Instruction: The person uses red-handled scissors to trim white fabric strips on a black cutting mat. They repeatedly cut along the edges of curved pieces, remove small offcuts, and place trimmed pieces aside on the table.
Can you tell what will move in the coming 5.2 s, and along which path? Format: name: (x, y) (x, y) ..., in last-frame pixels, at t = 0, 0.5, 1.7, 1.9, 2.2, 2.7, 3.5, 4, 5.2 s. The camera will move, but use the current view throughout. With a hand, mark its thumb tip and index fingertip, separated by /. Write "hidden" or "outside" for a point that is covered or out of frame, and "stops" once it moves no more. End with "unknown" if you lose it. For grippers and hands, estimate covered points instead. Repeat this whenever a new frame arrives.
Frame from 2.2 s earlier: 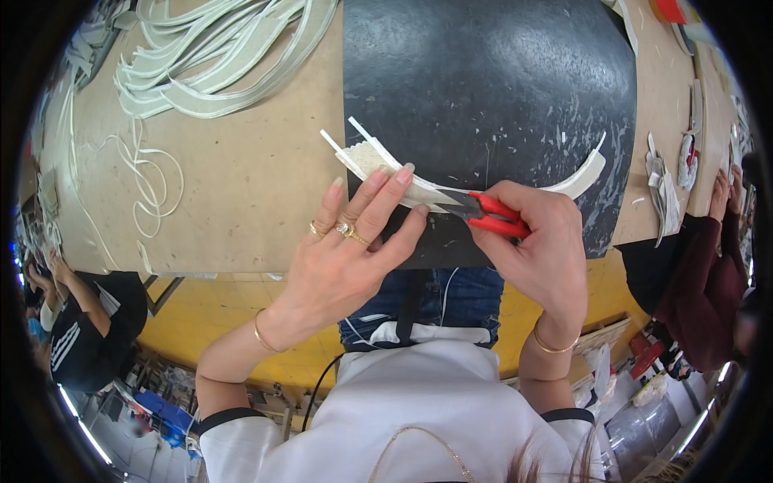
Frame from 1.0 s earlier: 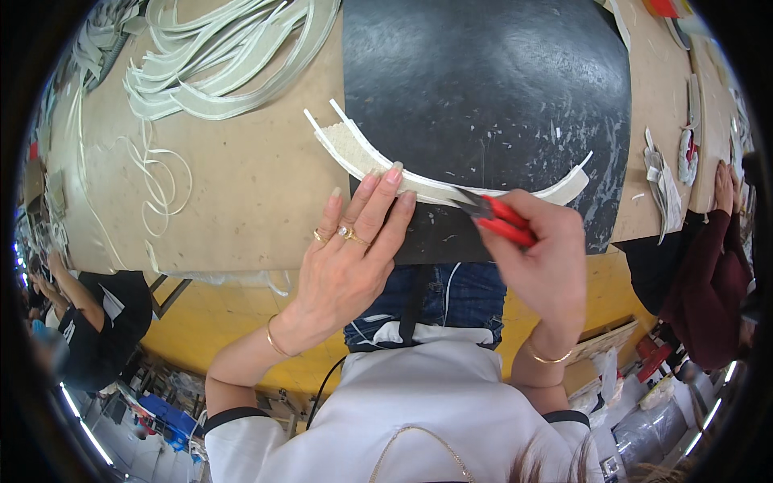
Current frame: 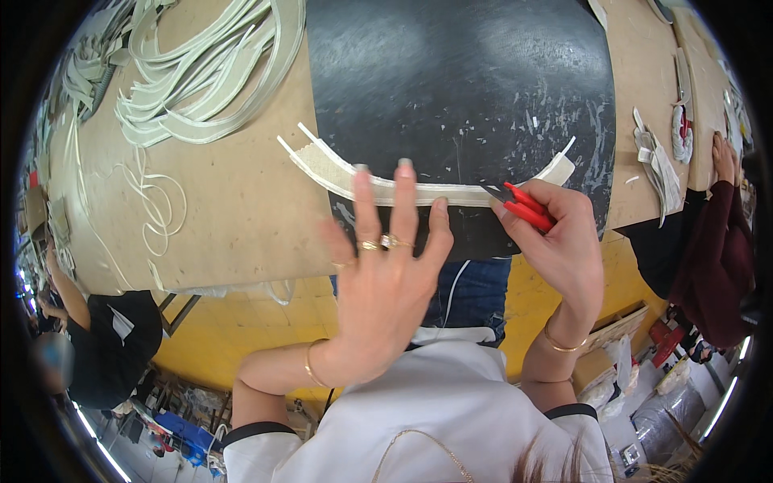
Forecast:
red-handled thread snips: (522, 205) (500, 219) (490, 231) (490, 228) (488, 227) (491, 235) (517, 242) (500, 243) (494, 239)
curved fabric piece with white edging: (430, 193) (432, 199) (417, 209) (416, 208) (416, 208) (415, 208) (403, 208) (387, 206) (390, 205)
thin white tape strip: (457, 280) (464, 277) (462, 278) (460, 280) (459, 281) (473, 284) (474, 280) (479, 290) (466, 279)
left hand: (404, 251)/(434, 203) (394, 257)/(422, 200) (360, 250)/(401, 216) (371, 247)/(410, 215) (395, 254)/(436, 223) (386, 266)/(427, 222) (405, 261)/(432, 222) (380, 267)/(424, 233) (418, 258)/(440, 235)
right hand: (502, 207)/(520, 216) (494, 224)/(504, 220) (478, 236)/(487, 222) (485, 237)/(491, 223) (484, 234)/(491, 226) (485, 247)/(494, 237) (508, 253)/(512, 239) (486, 251)/(498, 236) (491, 249)/(495, 227)

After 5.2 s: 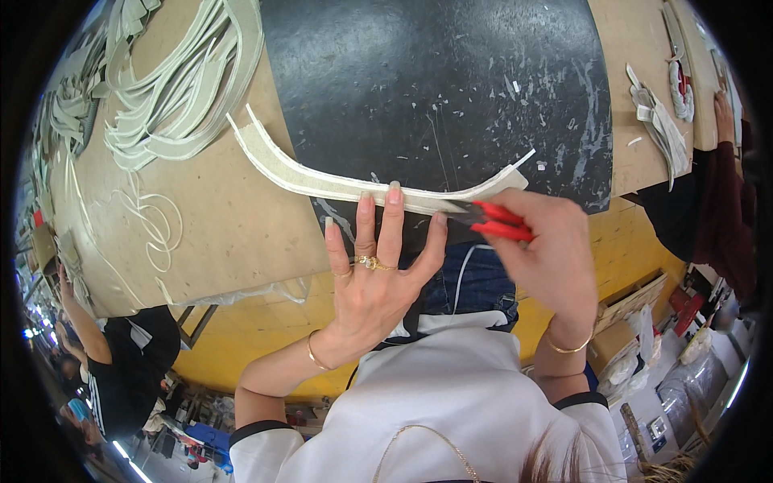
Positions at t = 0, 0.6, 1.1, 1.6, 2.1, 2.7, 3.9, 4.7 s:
red-handled thread snips: (490, 219) (509, 216) (506, 207) (465, 261) (502, 221) (496, 211) (548, 213) (525, 163)
curved fabric piece with white edging: (379, 194) (378, 193) (377, 193) (361, 215) stops
thin white tape strip: (465, 263) (481, 279) (481, 278) (459, 293) (491, 282) (494, 273) (507, 249) (517, 224)
left hand: (414, 246)/(434, 220) (416, 249)/(442, 216) (436, 236)/(466, 207) (419, 267)/(434, 233) (421, 261)/(442, 231) (444, 254)/(462, 219) (442, 252)/(454, 215) (461, 230)/(481, 192)
right hand: (489, 228)/(490, 205) (508, 227)/(510, 210) (502, 218)/(510, 206) (476, 266)/(477, 244) (508, 231)/(503, 211) (500, 226)/(499, 201) (540, 221)/(546, 204) (516, 175)/(536, 169)

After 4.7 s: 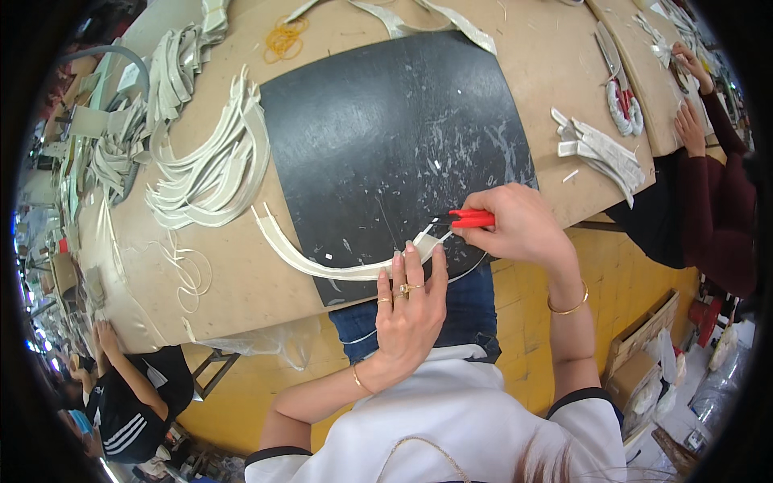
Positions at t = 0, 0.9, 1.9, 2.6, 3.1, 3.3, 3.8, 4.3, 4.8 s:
red-handled thread snips: (466, 219) (533, 148) (526, 239) (527, 257) (504, 264) (440, 277) (461, 257) (475, 234) (515, 193)
curved fabric piece with white edging: (343, 273) (330, 267) (333, 268) (349, 259) (349, 259) (351, 259) (355, 260) (341, 286) hidden
thin white tape strip: (471, 269) (495, 184) (509, 181) stops
left hand: (424, 279)/(435, 247) (393, 281)/(427, 244) (407, 294)/(417, 251) (401, 302)/(401, 267) (399, 302)/(402, 268) (401, 301)/(404, 268) (413, 310)/(411, 274) (340, 293)/(330, 275) (206, 179)/(185, 151)
right hand: (459, 229)/(478, 221) (521, 157)/(536, 145) (501, 232)/(512, 220) (505, 245)/(509, 236) (480, 251)/(482, 239) (447, 265)/(452, 253) (437, 265)/(461, 249) (442, 228)/(475, 231) (492, 177)/(517, 197)

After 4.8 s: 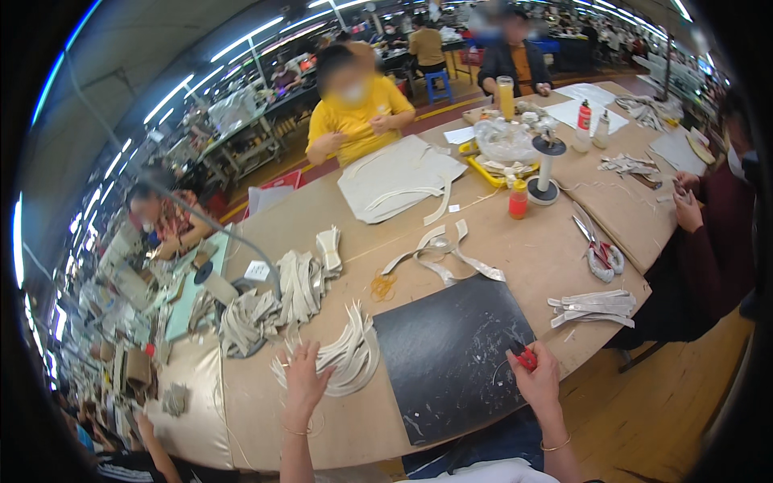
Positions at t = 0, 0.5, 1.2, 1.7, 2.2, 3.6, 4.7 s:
red-handled thread snips: (525, 359) (550, 354) (480, 351) (517, 325) (550, 336) (531, 367) (517, 425)
curved cream fabric piece: (471, 262) (473, 262) (431, 325) (433, 363) (434, 356) (453, 355) (481, 392)
thin white tape strip: (526, 355) (526, 355) (526, 355) (526, 355) (526, 355) (507, 366) (460, 422)
left hand: (332, 365)/(320, 343) (476, 275)/(480, 264) (408, 311)/(421, 299) (399, 358)/(393, 349) (463, 381)/(450, 350) (465, 378)/(447, 351) (471, 425)/(477, 420)
right hand: (509, 354)/(528, 361) (536, 351)/(551, 360) (460, 364)/(458, 345) (513, 343)/(520, 337) (534, 340)/(536, 337) (537, 367)/(533, 357) (487, 434)/(481, 416)

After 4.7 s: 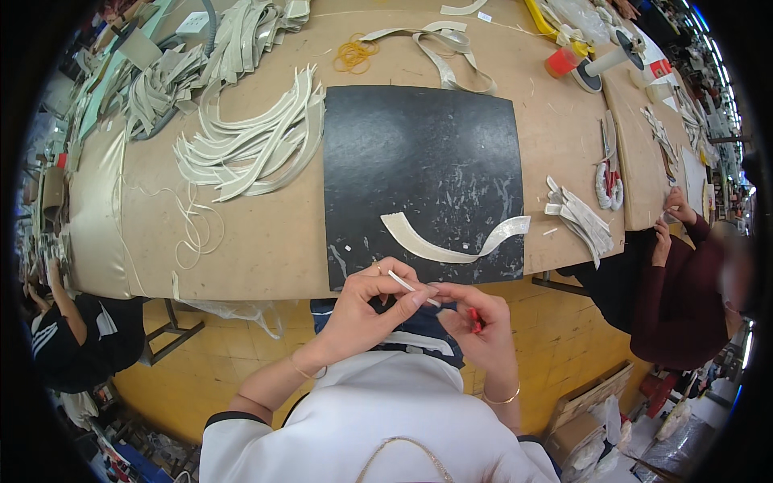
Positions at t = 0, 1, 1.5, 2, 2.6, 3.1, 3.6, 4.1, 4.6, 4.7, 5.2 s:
red-handled thread snips: (475, 320) (520, 332) (532, 324) (504, 321) (500, 344) (477, 316) (451, 303) (423, 269) stops
curved cream fabric piece: (449, 256) (456, 204) (430, 226) (426, 230) (429, 252) (438, 253) (426, 251) (426, 251) (426, 251) (426, 251) (438, 254)
thin white tape strip: (408, 286) (474, 323) (482, 326) (456, 327) (453, 356) (429, 306) (397, 288) (386, 242) stops
left hand: (422, 298)/(431, 292) (451, 244)/(462, 203) (486, 217)/(490, 210) (465, 283)/(468, 228) (512, 267)/(513, 206) (435, 294)/(441, 255) (369, 274)/(380, 268) (363, 227)/(359, 217) (364, 232)/(361, 220) (365, 233)/(361, 221) (371, 272)/(373, 251)
right hand: (433, 314)/(436, 286) (488, 352)/(485, 343) (500, 346)/(500, 337) (478, 343)/(477, 336) (468, 369)/(465, 360) (441, 328)/(440, 324) (412, 307)/(411, 302) (403, 270)/(408, 265) (397, 264)/(410, 266) stops

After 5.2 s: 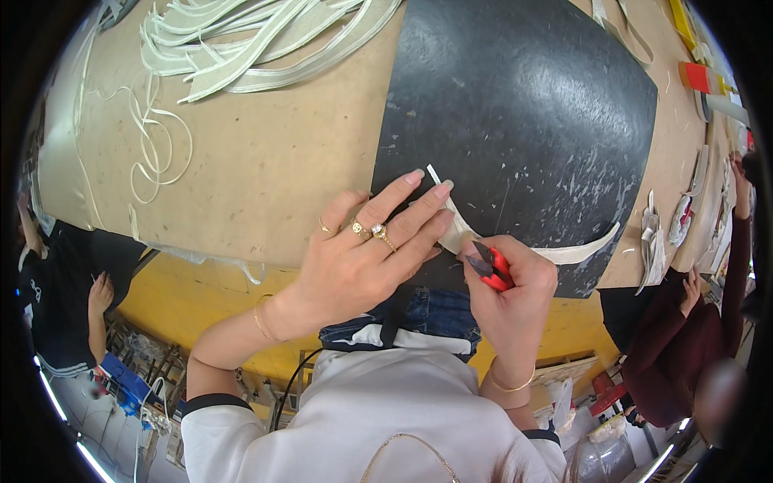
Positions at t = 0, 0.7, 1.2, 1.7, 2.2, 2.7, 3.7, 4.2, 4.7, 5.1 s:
red-handled thread snips: (490, 266) (490, 274) (480, 270) (497, 265) (479, 245) (518, 319) (478, 254) (474, 251) (494, 263) (492, 266)
curved cream fabric piece: (527, 254) (520, 253) (515, 255) (527, 252) (556, 253) (531, 251) (531, 251) (531, 251) (513, 244) (512, 244)
thin white tape strip: (451, 203) (451, 208) (449, 206) (452, 206) (439, 195) (448, 262) (446, 210) (443, 205) (454, 216) (450, 215)
left hand: (421, 245)/(436, 219) (412, 234)/(431, 209) (403, 235)/(430, 198) (407, 253)/(448, 213) (415, 268)/(434, 224) (427, 286)/(432, 238) (429, 190)/(425, 179) (410, 216)/(430, 191) (396, 232)/(433, 197) (392, 233)/(433, 203)
right hand: (465, 247)/(477, 253) (464, 256)/(474, 256) (459, 265)/(469, 254) (474, 255)/(482, 254) (460, 237)/(463, 235) (460, 302)/(462, 294) (455, 249)/(461, 247) (453, 241)/(466, 251) (469, 249)/(474, 258) (472, 255)/(477, 262)

